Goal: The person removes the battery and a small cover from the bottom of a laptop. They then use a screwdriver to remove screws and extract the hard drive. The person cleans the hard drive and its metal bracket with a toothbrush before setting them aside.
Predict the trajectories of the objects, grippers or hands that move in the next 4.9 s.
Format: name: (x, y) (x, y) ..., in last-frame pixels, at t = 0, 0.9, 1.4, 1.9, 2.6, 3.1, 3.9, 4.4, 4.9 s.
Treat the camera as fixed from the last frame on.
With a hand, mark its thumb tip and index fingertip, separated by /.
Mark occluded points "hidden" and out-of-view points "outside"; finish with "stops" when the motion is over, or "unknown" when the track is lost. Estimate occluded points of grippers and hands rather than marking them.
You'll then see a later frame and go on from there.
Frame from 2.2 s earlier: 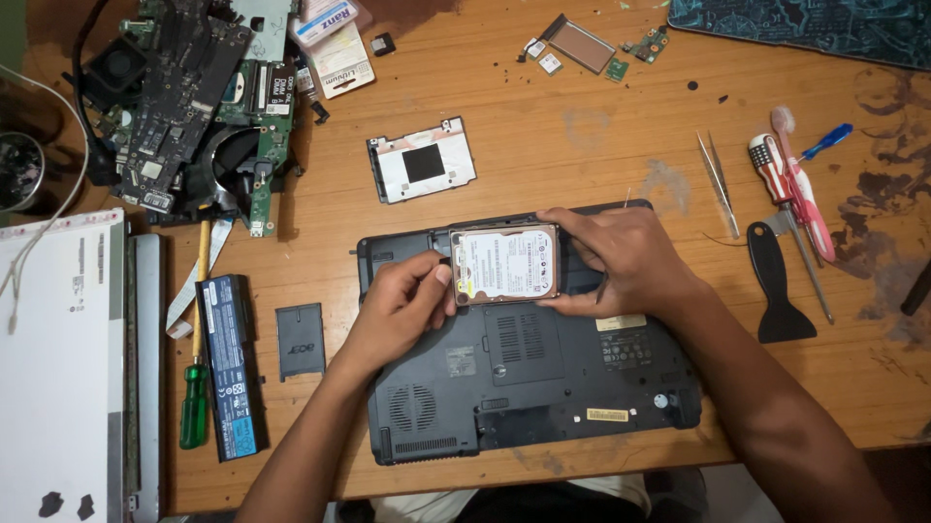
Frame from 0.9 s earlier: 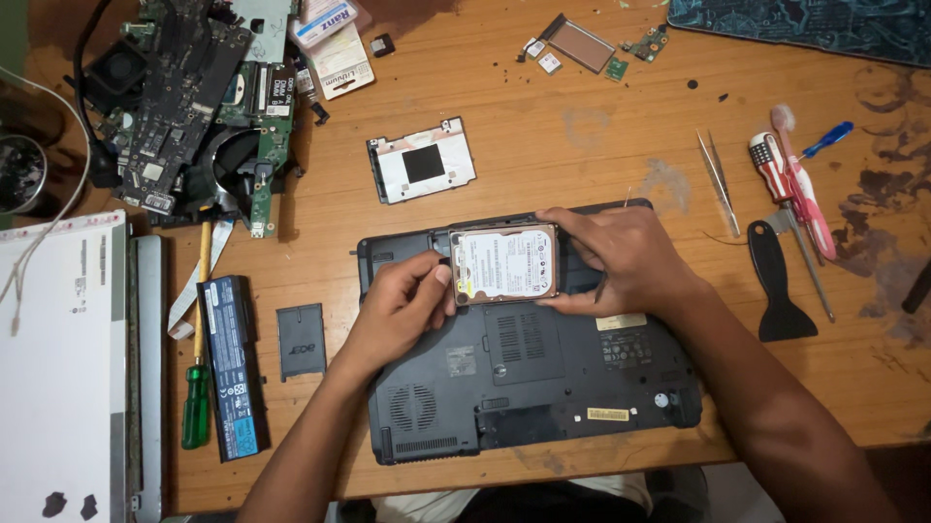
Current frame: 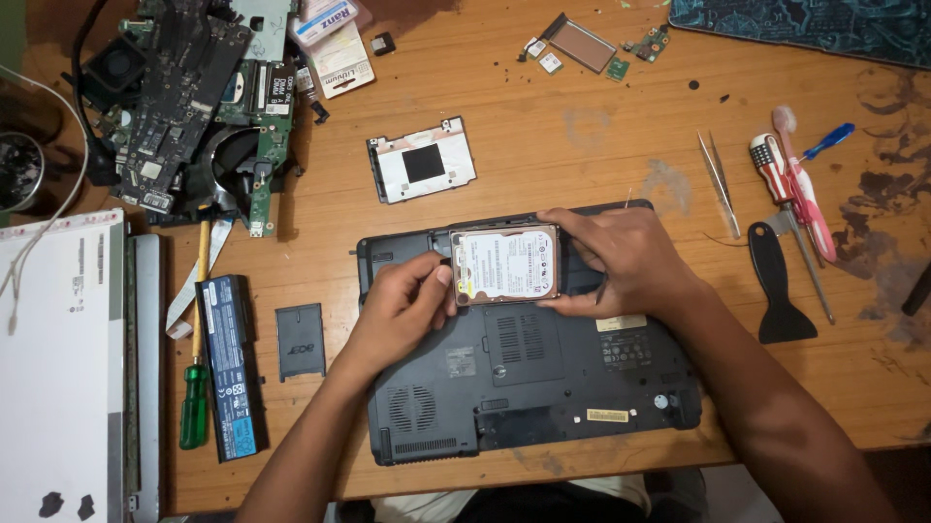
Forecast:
left hand: (449, 268)/(457, 295) (450, 268)/(458, 295) (448, 267)/(449, 293) (447, 266)/(448, 289) (447, 269)/(451, 274) (448, 269)/(450, 279) (446, 267)/(445, 292) stops

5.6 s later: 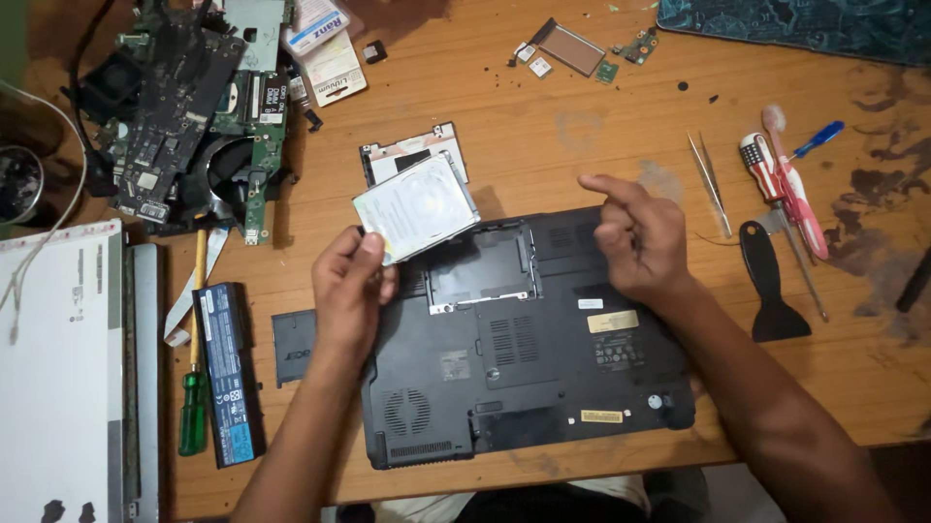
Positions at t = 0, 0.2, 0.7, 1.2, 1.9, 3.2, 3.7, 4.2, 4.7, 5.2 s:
laptop hard drive in metal bracket: (416, 209) (400, 221) (392, 217) (501, 332) (522, 298) (513, 318) (515, 319) (515, 320) (512, 321) (464, 292)
left hand: (372, 238)/(387, 250) (365, 248)/(376, 265) (371, 252)/(384, 266) (460, 310)/(484, 338) (498, 342)/(522, 311) (495, 366)/(499, 282) (498, 369)/(502, 284) (498, 369)/(502, 284) (495, 368)/(517, 306) (441, 294)/(464, 293)
right hand: (591, 226)/(586, 177) (592, 216)/(580, 194) (572, 213)/(581, 203) (583, 299)/(579, 213) (547, 295)/(536, 272) (539, 311)/(523, 293) (539, 312)/(525, 300) (540, 310)/(526, 299) (533, 308)/(514, 299) (829, 159)/(844, 164)

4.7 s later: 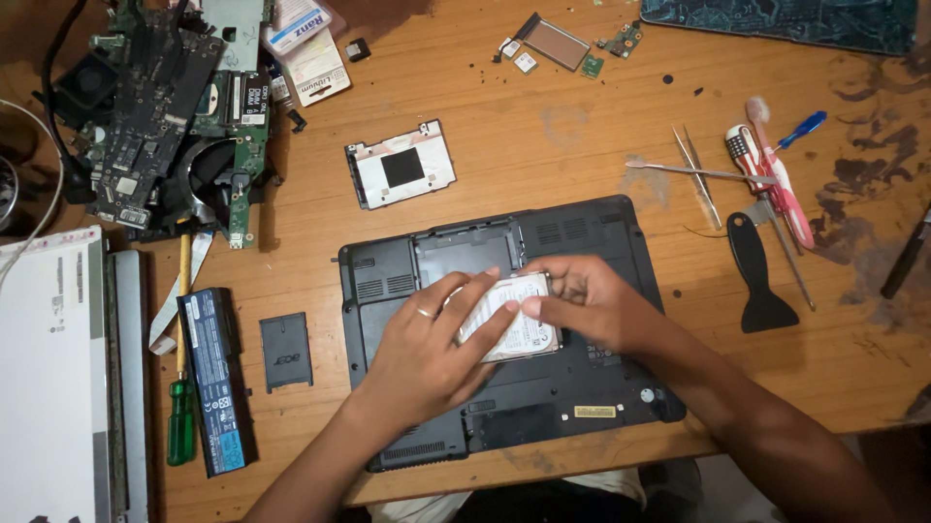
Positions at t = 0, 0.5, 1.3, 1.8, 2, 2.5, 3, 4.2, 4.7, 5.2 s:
laptop hard drive in metal bracket: (505, 317) (455, 289) (477, 294) (476, 291) (476, 292) (475, 290) (466, 285) (485, 300) (478, 296) (443, 272)
pink and white toothbrush: (778, 173) (778, 173) (762, 95) (544, 253) (558, 228) (550, 252) (553, 251) (546, 260) (543, 263) (537, 274)
left hand: (489, 364)/(508, 302) (432, 293)/(455, 290) (460, 304)/(481, 287) (459, 303)/(480, 278) (459, 304)/(480, 281) (458, 301)/(479, 276) (447, 302)/(470, 277) (465, 315)/(480, 295) (453, 313)/(469, 288) (432, 291)/(441, 260)
right hand: (525, 303)/(507, 294) (819, 144)/(834, 148) (779, 119)/(768, 118) (553, 258)/(548, 259) (564, 242)/(563, 230) (562, 260)/(560, 253) (560, 262)/(557, 257) (553, 269)/(548, 265) (554, 273)/(546, 269) (548, 285)/(538, 275)

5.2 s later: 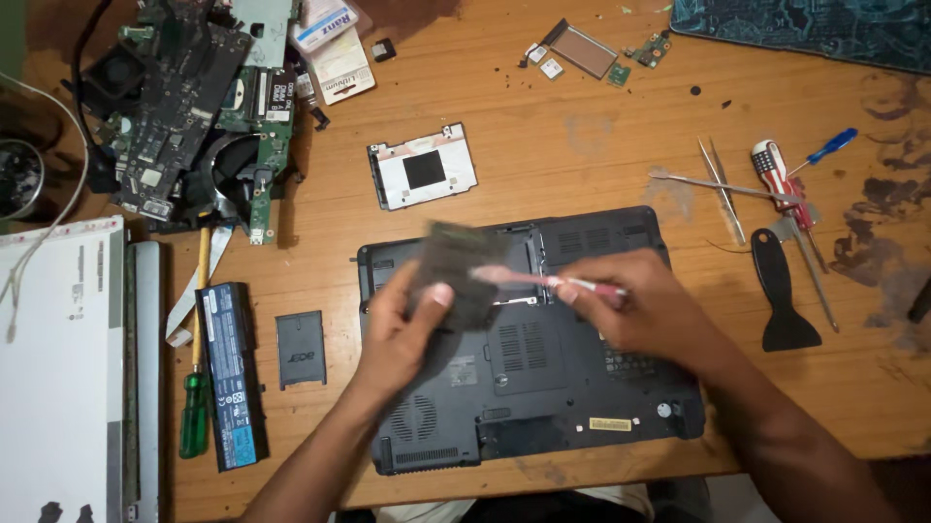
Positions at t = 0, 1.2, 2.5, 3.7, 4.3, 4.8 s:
laptop hard drive in metal bracket: (458, 276) (464, 284) (472, 287) (484, 303) (471, 295) (425, 175)
pink and white toothbrush: (556, 282) (565, 260) (560, 259) (560, 265) (602, 216) (649, 177)
left hand: (447, 295)/(456, 264) (453, 300)/(467, 274) (461, 301)/(472, 277) (474, 313)/(487, 290) (452, 306)/(467, 281) (418, 147)/(412, 145)
right hand: (562, 293)/(552, 283) (567, 270)/(564, 259) (564, 266)/(567, 255) (565, 272)/(565, 259) (603, 224)/(601, 215) (655, 190)/(654, 183)

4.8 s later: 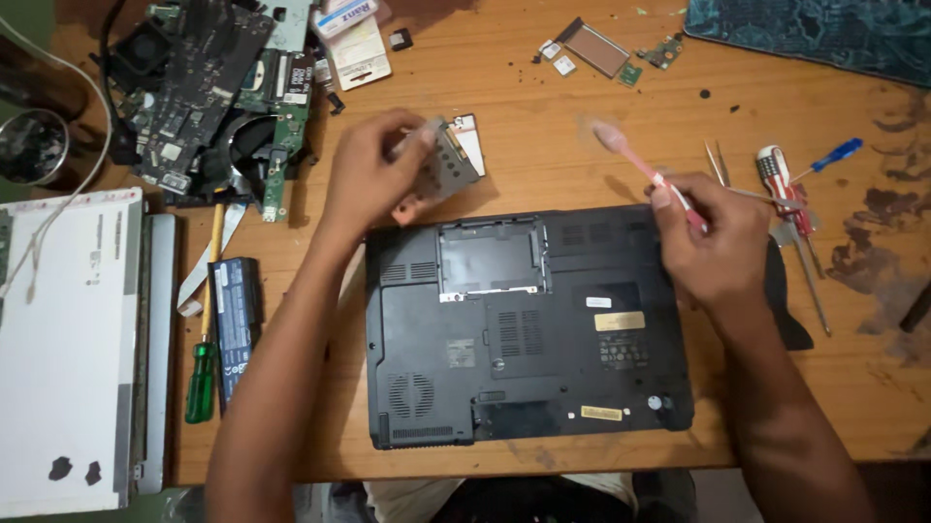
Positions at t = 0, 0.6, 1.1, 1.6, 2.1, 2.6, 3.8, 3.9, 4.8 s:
pink and white toothbrush: (656, 179) (687, 189) (670, 202) stops
screwdriver with red, white and black handle: (791, 219) (791, 219) (791, 219) (791, 219) (797, 221) (818, 204) (578, 267) (554, 274) (522, 260)
left hand: (428, 136)/(422, 134) (452, 135)/(439, 132) (512, 226)/(502, 217) (495, 306)/(503, 290) (498, 314)/(505, 294) (500, 316)/(504, 292) (487, 306)/(503, 295) (488, 308)/(501, 295) (496, 305)/(494, 290)
right hand: (662, 191)/(661, 184) (680, 197)/(692, 195) (678, 190)/(695, 191) (796, 161)/(802, 164) (777, 221)/(810, 235) (825, 216)/(838, 222) (553, 283)/(543, 289) (542, 278)/(528, 282) (502, 290)/(517, 247)

